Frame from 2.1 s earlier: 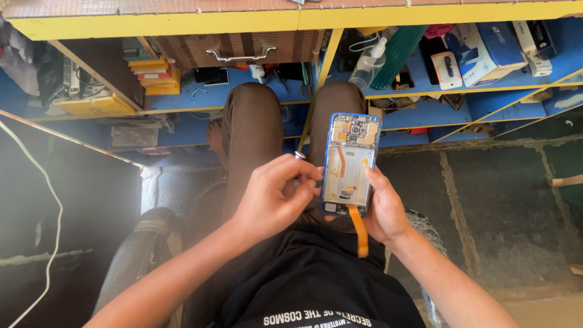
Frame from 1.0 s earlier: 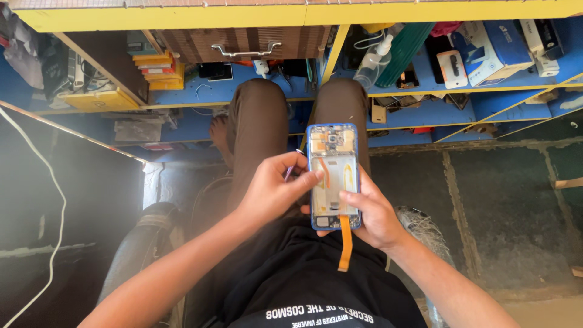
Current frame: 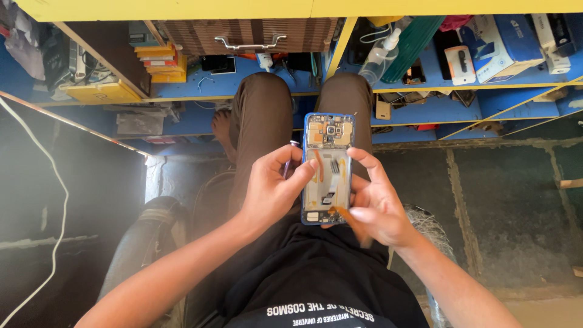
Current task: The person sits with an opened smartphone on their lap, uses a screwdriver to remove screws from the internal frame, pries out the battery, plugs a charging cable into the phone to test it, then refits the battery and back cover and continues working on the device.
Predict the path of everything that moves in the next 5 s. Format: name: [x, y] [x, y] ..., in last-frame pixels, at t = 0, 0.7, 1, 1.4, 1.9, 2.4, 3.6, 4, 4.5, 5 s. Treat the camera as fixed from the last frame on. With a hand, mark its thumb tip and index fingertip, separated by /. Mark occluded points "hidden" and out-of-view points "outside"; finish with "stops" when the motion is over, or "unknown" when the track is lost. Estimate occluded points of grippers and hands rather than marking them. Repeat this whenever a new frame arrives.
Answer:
blue smartphone with open back: [328, 169] [343, 186] [338, 190] [338, 193] [331, 193] [343, 202] [345, 203] [345, 204] [346, 187] [340, 191]
small purple screwdriver: [289, 162] [301, 161] [301, 163] [298, 162] [298, 157] [306, 177] [308, 185] [309, 179] [310, 168] [302, 173]
left hand: [314, 163]/[312, 171] [331, 183]/[326, 170] [332, 183]/[319, 178] [331, 183]/[316, 180] [328, 182]/[325, 173] [336, 195]/[332, 189] [336, 200]/[334, 193] [335, 197]/[333, 188] [336, 182]/[336, 177] [328, 187]/[328, 179]
right hand: [350, 211]/[354, 153] [335, 203]/[346, 157] [332, 209]/[352, 151] [331, 214]/[354, 151] [333, 216]/[342, 158] [347, 194]/[356, 151] [344, 200]/[355, 156] [345, 197]/[351, 158] [353, 174]/[354, 138] [347, 175]/[349, 142]

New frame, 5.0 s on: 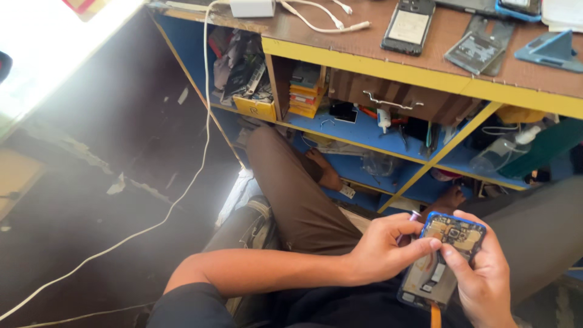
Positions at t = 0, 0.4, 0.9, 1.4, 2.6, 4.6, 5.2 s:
blue smartphone with open back: [441, 261] [441, 260] [436, 255] [422, 242] [432, 236] [453, 225] [494, 240]
small purple screwdriver: [409, 225] [411, 222] [408, 216] [396, 206] [403, 204] hidden [386, 222]
flat black phone battery: [474, 53] [474, 53] [474, 53] [474, 53] hidden hidden [470, 242]
left hand: [435, 248]/[435, 242] [437, 247]/[434, 243] [432, 235]/[431, 236] [415, 221]/[415, 228] [426, 217]/[427, 223] [472, 21]/[445, 37] [424, 224]/[423, 212]
right hand: [449, 249]/[460, 218] [448, 249]/[460, 216] [444, 245]/[450, 215] [459, 239]/[435, 221] [430, 251]/[426, 229] [446, 247]/[448, 210] [461, 252]/[466, 223]

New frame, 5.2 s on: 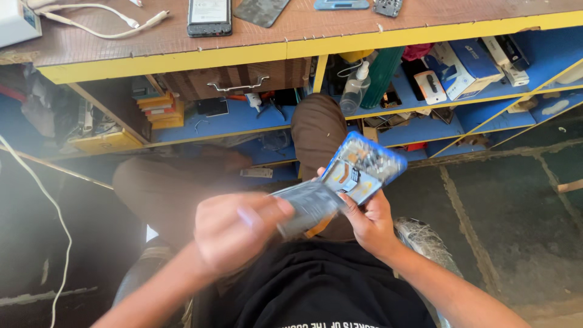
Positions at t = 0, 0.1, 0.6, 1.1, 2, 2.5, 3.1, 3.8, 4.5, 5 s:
blue smartphone with open back: [358, 173] [353, 172] [322, 204] [332, 208] [327, 180] [324, 183] [318, 192] [318, 200] [324, 202] [325, 204]
small purple screwdriver: [248, 217] [223, 181] hidden hidden [267, 201] [270, 199] [272, 194] [268, 196] [270, 200] [270, 201]
flat black phone battery: [306, 207] [281, 180] [251, 162] [250, 159] [314, 190] [320, 194] [317, 198] [315, 209] [321, 213] [323, 215]
left hand: [283, 199]/[274, 192] [264, 186]/[252, 162] [232, 174]/[231, 158] [232, 171]/[231, 155] [303, 213]/[290, 185] [312, 217]/[300, 196] [303, 211]/[298, 192] [303, 215]/[300, 209] [306, 219]/[305, 209] [306, 222]/[306, 211]
right hand: [340, 196]/[336, 169] [339, 199]/[338, 169] [345, 204]/[328, 180] [359, 196]/[345, 180] [321, 203]/[318, 174] [327, 199]/[315, 175] [325, 195]/[311, 181] [328, 196]/[320, 180] [332, 202]/[325, 188] [333, 202]/[325, 191]

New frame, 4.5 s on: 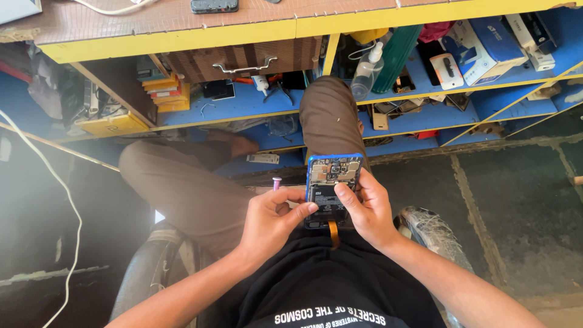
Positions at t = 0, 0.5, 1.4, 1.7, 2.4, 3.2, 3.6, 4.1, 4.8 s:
blue smartphone with open back: [331, 190] [332, 191] [335, 194] [314, 179] [320, 181] [315, 171] [305, 180] [303, 189] [315, 206]
small purple screwdriver: [276, 186] [276, 188] [280, 189] [269, 184] [272, 186] [267, 181] [266, 170] [273, 176] [283, 185]
flat black phone battery: [328, 200] [329, 203] [332, 205] [316, 188] [319, 189] [315, 179] [304, 189] [305, 198] [315, 218]
left hand: [313, 207]/[311, 196] [312, 209]/[312, 199] [318, 211]/[314, 203] [296, 189]/[300, 191] [302, 193]/[306, 190] [305, 195]/[303, 180] [310, 194]/[301, 176] [318, 204]/[316, 187] [327, 214]/[322, 194]
right hand: [339, 189]/[333, 175] [340, 190]/[333, 178] [346, 185]/[336, 172] [341, 209]/[329, 159] [327, 197]/[320, 172] [330, 202]/[325, 169] [322, 215]/[317, 176] [330, 196]/[322, 191] [332, 202]/[326, 195]

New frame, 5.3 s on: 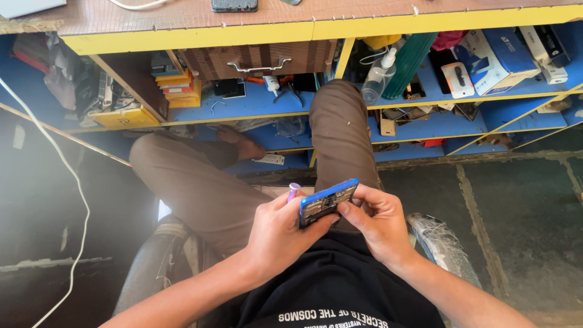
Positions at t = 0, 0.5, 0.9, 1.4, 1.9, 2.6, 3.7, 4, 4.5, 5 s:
blue smartphone with open back: [327, 206] [327, 209] [326, 207] [324, 211] [322, 209] [325, 224] [310, 200] stops
small purple screwdriver: [292, 193] [296, 199] [295, 194] [294, 188] [293, 185] [296, 182] [289, 164] [287, 163] stops
left hand: [333, 219]/[325, 200] [334, 224]/[325, 204] [336, 223]/[333, 197] [336, 220]/[333, 200] [332, 216]/[330, 200] [316, 208]/[317, 204] [305, 174]/[318, 179] [304, 172]/[317, 177] [304, 174]/[316, 177] [305, 177]/[315, 177]
right hand: [342, 207]/[337, 198] [343, 207]/[337, 199] [342, 206]/[336, 197] [343, 205]/[334, 195] [342, 197]/[330, 192] [315, 236]/[304, 234] [342, 199]/[331, 201] [345, 197]/[332, 200] [340, 196]/[329, 202] [338, 199]/[328, 204]

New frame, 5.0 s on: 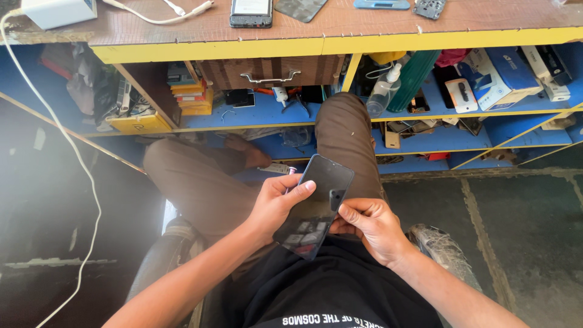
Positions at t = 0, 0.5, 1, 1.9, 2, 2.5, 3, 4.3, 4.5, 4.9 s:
blue smartphone with open back: [314, 207] [317, 197] [316, 186] outside outside outside outside outside outside outside
small purple screwdriver: [291, 173] [285, 170] [279, 167] outside outside outside outside [207, 2] outside outside
white USB charging cable: [153, 22] [153, 22] [153, 22] [153, 22] [145, 8] [163, 14] [157, 21] [180, 27] [165, 11] [191, 31]
left hand: [312, 184]/[322, 185] [306, 173]/[318, 177] [307, 165]/[312, 173] outside outside outside outside [218, 15]/outside outside outside
right hand: [344, 208]/[334, 213] [350, 191]/[338, 191] [350, 175]/[326, 169] outside/[230, 2] outside outside outside outside outside outside

